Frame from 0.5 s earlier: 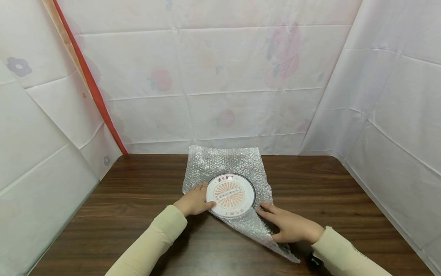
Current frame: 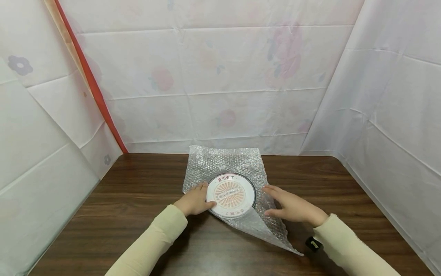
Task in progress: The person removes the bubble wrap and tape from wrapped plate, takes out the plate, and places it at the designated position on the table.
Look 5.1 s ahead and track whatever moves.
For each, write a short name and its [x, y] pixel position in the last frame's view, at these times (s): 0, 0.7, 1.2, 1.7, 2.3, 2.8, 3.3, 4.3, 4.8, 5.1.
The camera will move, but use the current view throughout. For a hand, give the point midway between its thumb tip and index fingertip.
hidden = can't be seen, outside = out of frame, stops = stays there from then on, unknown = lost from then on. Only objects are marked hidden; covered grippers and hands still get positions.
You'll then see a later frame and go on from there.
right hand: [257, 201] [249, 196] stops

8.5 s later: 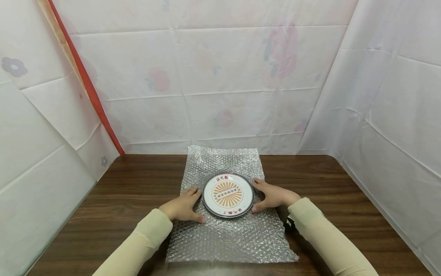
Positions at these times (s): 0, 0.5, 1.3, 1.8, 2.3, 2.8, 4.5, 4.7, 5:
white plate with orange sunburst pattern: [227, 195] [227, 195] [227, 195] [228, 195] [228, 195] [231, 191] [296, 177] [301, 179] [304, 181]
right hand: [246, 195] [244, 178] [243, 184] [243, 191] [243, 191] [247, 188] [312, 175] [318, 178] [320, 180]

